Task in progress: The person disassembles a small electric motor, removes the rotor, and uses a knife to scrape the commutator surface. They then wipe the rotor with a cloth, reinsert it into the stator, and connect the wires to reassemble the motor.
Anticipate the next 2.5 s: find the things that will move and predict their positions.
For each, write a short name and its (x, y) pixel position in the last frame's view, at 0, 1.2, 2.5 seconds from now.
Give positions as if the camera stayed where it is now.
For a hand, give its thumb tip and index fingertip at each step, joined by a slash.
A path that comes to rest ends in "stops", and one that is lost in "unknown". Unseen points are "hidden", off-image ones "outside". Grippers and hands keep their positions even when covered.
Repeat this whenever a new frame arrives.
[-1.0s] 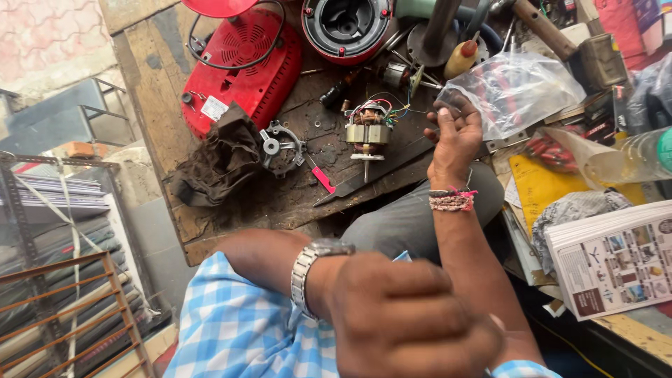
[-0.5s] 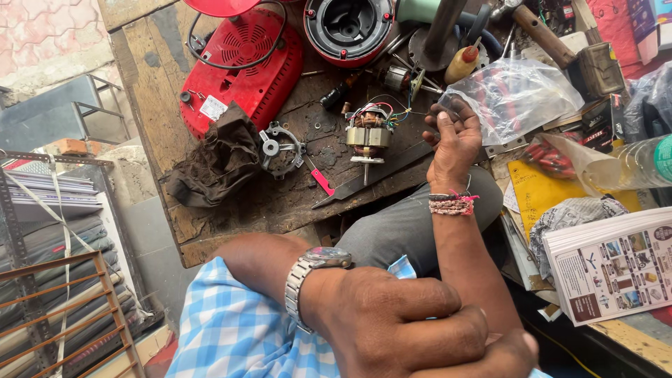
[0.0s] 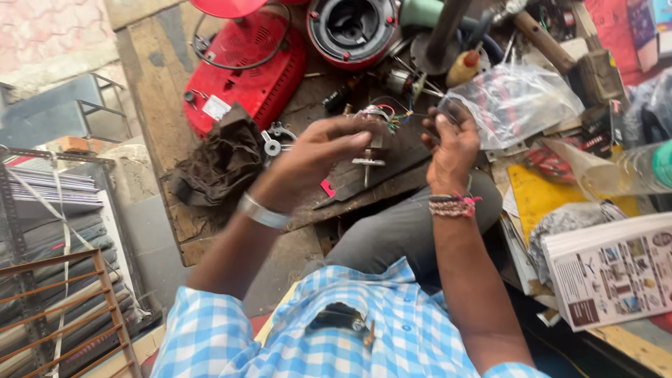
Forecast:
small electric motor with wires: (371, 132) (371, 132) (358, 148)
left hand: (341, 141)/(353, 148) (348, 127)/(366, 118) (369, 184)/(374, 168)

